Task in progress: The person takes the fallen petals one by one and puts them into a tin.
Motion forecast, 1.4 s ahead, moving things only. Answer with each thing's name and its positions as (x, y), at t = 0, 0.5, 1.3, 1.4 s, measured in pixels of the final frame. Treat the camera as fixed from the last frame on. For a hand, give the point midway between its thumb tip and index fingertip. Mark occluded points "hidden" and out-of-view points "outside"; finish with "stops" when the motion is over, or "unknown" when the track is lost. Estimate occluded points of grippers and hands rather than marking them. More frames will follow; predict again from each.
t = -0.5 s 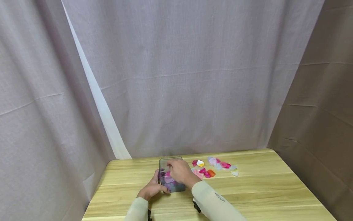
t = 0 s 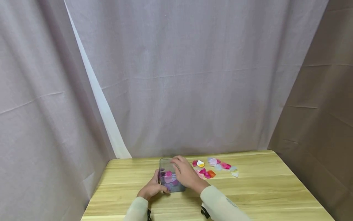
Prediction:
right hand: (178, 164) (198, 176) (219, 164) (220, 164)

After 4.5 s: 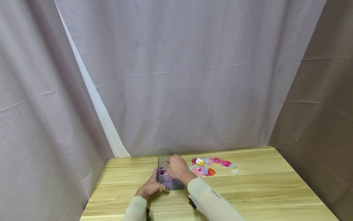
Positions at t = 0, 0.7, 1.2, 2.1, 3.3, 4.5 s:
pale lavender petal: (204, 170) (204, 170) (204, 170) (204, 171) (196, 168) (166, 166)
right hand: (172, 163) (172, 163) (179, 167) (210, 172) (201, 168) (173, 162)

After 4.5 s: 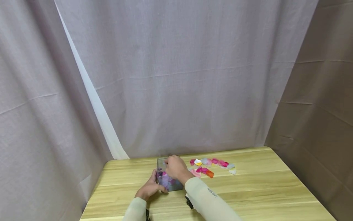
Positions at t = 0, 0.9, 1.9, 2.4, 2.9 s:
pale lavender petal: (165, 167) (168, 179) stops
right hand: (172, 163) (172, 164) (179, 170) (203, 177) (218, 171)

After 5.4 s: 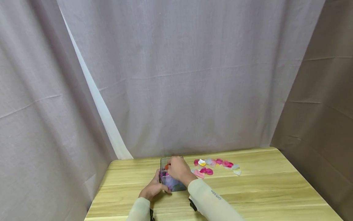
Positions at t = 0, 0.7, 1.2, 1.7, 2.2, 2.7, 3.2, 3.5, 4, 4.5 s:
orange petal: (167, 167) (168, 176) stops
magenta petal: (209, 171) (209, 171) (209, 171) (209, 171) (209, 171) (209, 171) (208, 168) (209, 168) (209, 168) (191, 165)
right hand: (174, 167) (174, 166) (174, 164) (177, 161) (212, 170) (216, 171) (216, 170) (216, 167) (216, 171) (201, 169)

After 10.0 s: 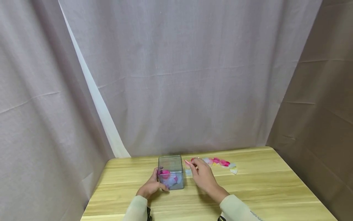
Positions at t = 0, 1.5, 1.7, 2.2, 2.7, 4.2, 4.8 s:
light pink petal: (188, 163) (167, 168) (167, 169) (167, 171) stops
pale blue petal: (188, 172) (188, 172) (188, 172) hidden hidden (187, 169) (183, 165)
right hand: (195, 165) (174, 166) (174, 166) (174, 165) (176, 174) (195, 173) (190, 164)

